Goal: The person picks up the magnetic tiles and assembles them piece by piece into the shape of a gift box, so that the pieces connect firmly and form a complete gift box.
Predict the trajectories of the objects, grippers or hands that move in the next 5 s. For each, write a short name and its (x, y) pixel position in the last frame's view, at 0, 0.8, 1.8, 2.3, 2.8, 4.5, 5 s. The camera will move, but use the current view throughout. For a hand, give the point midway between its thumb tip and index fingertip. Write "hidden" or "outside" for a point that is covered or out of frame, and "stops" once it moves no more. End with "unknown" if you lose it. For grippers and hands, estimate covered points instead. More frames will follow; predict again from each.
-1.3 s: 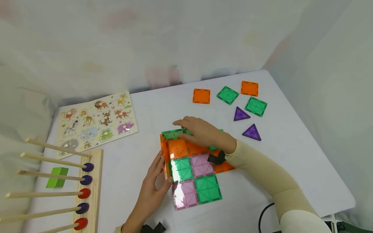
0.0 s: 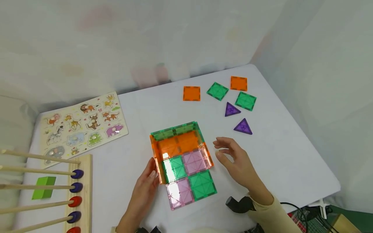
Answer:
multicolored magnetic tile box: (183, 162) (183, 162) (182, 157) (183, 155) (182, 152) (178, 146) (178, 146)
left hand: (150, 164) (163, 191) (165, 190) (164, 187) (160, 178) (161, 171) (160, 168)
right hand: (212, 147) (210, 175) (207, 171) (209, 169) (210, 157) (217, 136) (242, 107)

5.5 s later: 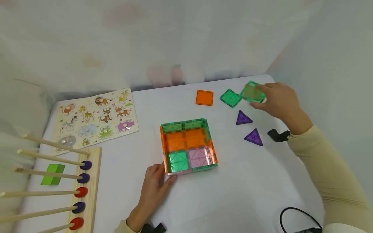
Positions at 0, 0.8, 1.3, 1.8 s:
green square magnetic tile: (254, 93) (173, 134) stops
right hand: (240, 100) (169, 135) (169, 134) unknown

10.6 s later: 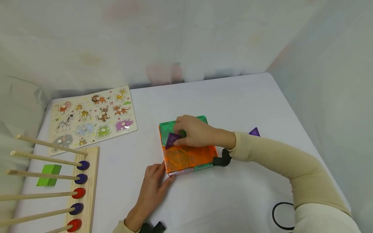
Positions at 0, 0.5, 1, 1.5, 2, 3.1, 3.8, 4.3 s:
purple triangular magnetic tile: (255, 133) (255, 133) (255, 136) (255, 132) (247, 128) (232, 128) (203, 133) hidden
right hand: (172, 142) (174, 142) (245, 131) (251, 135) (245, 130) (236, 134) (208, 134) unknown

